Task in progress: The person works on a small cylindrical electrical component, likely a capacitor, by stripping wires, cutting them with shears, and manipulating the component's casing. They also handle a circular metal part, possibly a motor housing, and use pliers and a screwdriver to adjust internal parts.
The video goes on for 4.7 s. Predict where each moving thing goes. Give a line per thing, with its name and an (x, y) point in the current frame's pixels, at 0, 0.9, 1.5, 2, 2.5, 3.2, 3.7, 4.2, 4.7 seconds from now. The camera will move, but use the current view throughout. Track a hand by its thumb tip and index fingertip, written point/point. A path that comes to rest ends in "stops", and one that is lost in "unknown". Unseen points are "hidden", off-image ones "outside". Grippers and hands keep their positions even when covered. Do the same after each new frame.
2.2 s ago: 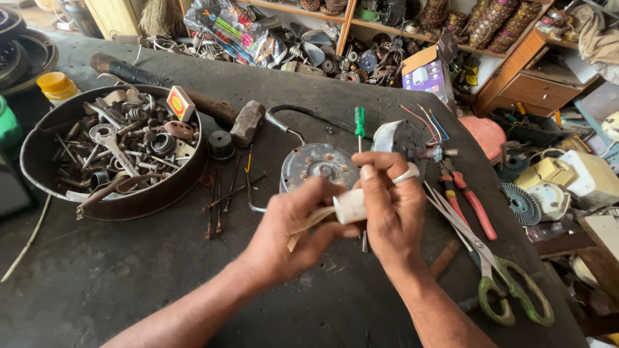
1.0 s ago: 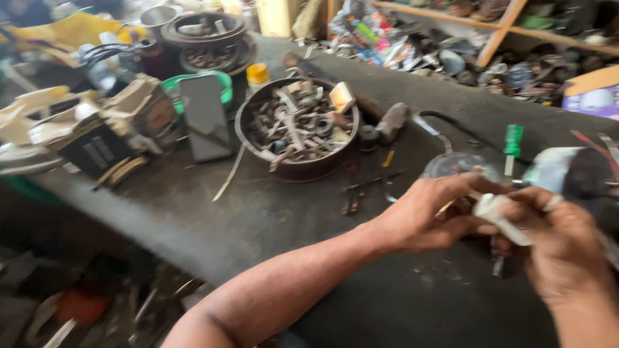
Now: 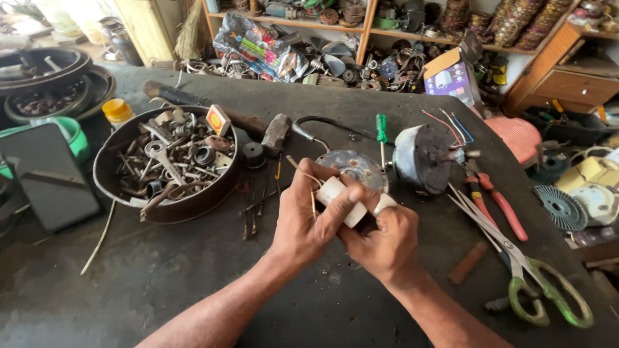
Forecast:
white cylindrical capacitor with wire leads: (341, 201) (349, 205) (346, 204) (340, 213) (354, 208) (348, 208) (343, 244) (293, 272) (346, 209)
left hand: (358, 194)/(333, 176) (343, 184)/(339, 179) (360, 210)/(340, 181) (329, 167)/(330, 188) (355, 206)/(339, 189) (310, 149)/(317, 167) (362, 194)/(327, 211) (310, 153)/(303, 190) (327, 206)/(326, 174)
right hand: (335, 214)/(347, 178) (333, 213)/(349, 175) (338, 216)/(348, 175) (331, 229)/(332, 189) (348, 220)/(346, 189) (333, 224)/(337, 194) (336, 253)/(339, 242) (293, 279)/(292, 266) (341, 225)/(340, 195)

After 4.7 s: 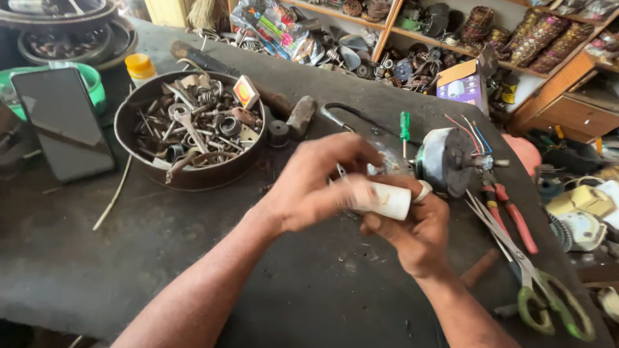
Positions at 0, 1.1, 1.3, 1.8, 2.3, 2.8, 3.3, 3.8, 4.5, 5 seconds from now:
white cylindrical capacitor with wire leads: (381, 199) (412, 223) (414, 225) (410, 220) (407, 222) (402, 219) (416, 240) (410, 226) (399, 239) (411, 228)
left hand: (372, 192)/(365, 161) (400, 234)/(420, 205) (399, 237)/(415, 205) (407, 236)/(413, 201) (404, 236)/(416, 201) (407, 237)/(407, 200) (399, 252)/(420, 221) (406, 248)/(405, 211) (397, 256)/(403, 229) (409, 250)/(404, 214)
right hand: (369, 215)/(370, 186) (420, 161)/(416, 164) (435, 155)/(400, 171) (429, 155)/(413, 148) (408, 165)/(410, 162) (398, 171)/(389, 170) (420, 156)/(392, 180) (518, 189)/(420, 152) (493, 257)/(427, 154) (607, 187)/(503, 125)

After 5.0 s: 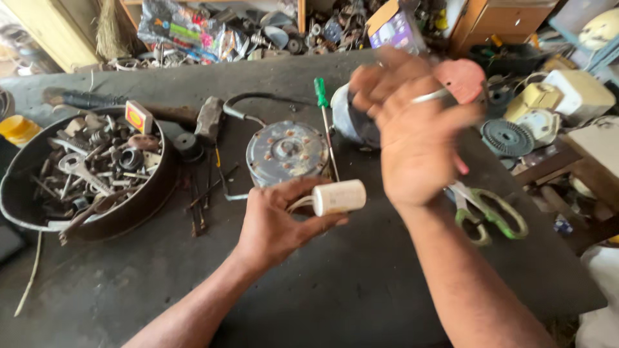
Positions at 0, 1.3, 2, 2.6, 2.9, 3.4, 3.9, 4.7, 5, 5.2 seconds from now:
white cylindrical capacitor with wire leads: (339, 197) (307, 178) (291, 154) (293, 152) (299, 153) stops
left hand: (341, 220)/(330, 184) (319, 204)/(303, 157) (289, 178)/(283, 134) (293, 175)/(278, 132) (294, 177)/(282, 136) (294, 179)/(282, 141) (297, 181)/(282, 141) stops
right hand: (469, 106)/(374, 66) (385, 134)/(358, 89) (307, 172)/(308, 131) (302, 172)/(306, 127) (299, 171)/(308, 127) (300, 171)/(312, 129) (307, 168)/(312, 131) (311, 164)/(312, 132) (317, 161)/(312, 132) (316, 163)/(312, 132)

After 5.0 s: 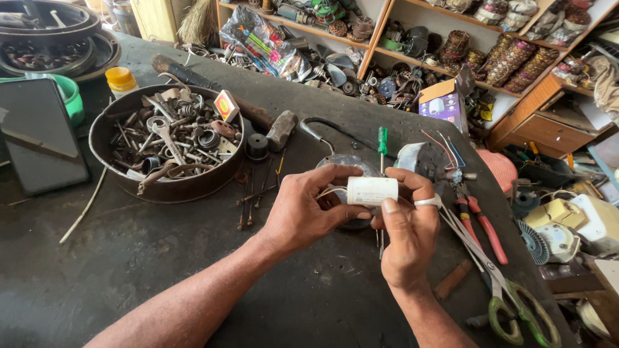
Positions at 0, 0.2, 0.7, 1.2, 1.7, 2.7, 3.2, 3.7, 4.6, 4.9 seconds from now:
right hand: (391, 201)/(391, 176) (390, 203)/(392, 175) (378, 204)/(392, 173) (383, 201)/(393, 173) (386, 202)/(392, 174) (381, 205)/(392, 173) (380, 204)/(393, 172) (384, 203)/(394, 173) stops

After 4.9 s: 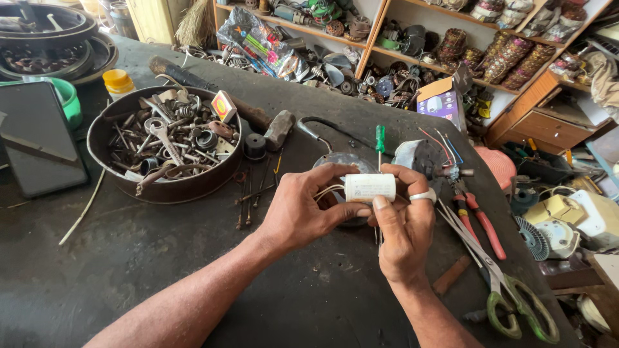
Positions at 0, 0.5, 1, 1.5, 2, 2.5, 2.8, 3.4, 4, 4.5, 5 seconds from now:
right hand: (383, 199)/(386, 172) (385, 198)/(385, 172) (381, 200)/(384, 171) (373, 200)/(383, 169) (377, 200)/(383, 169) (380, 199)/(383, 170) (383, 198)/(385, 170) (384, 199)/(384, 172) (386, 199)/(383, 172) (389, 198)/(382, 172) (397, 196)/(381, 173)

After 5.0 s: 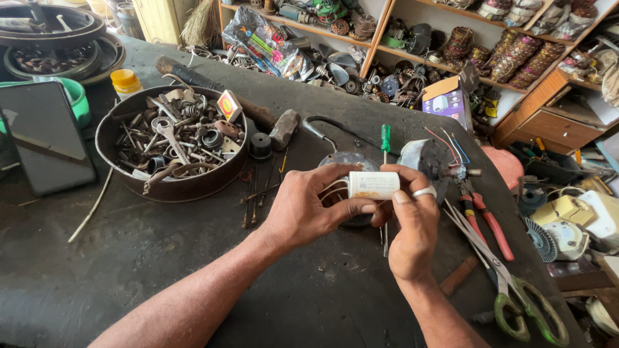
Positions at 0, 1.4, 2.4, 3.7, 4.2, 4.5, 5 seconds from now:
white cylindrical capacitor with wire leads: (373, 185) (298, 112) (284, 158) (289, 162) (289, 162) hidden hidden
left hand: (369, 208)/(357, 169) (301, 128)/(282, 106) (278, 162)/(272, 146) (371, 228)/(368, 140) (374, 229)/(362, 143) (308, 129)/(296, 124) (309, 135)/(302, 131)
right hand: (402, 195)/(386, 172) (428, 164)/(391, 189) (432, 159)/(399, 185) (392, 170)/(385, 160) (441, 171)/(441, 165) (474, 197)/(479, 192) (461, 204)/(476, 204)

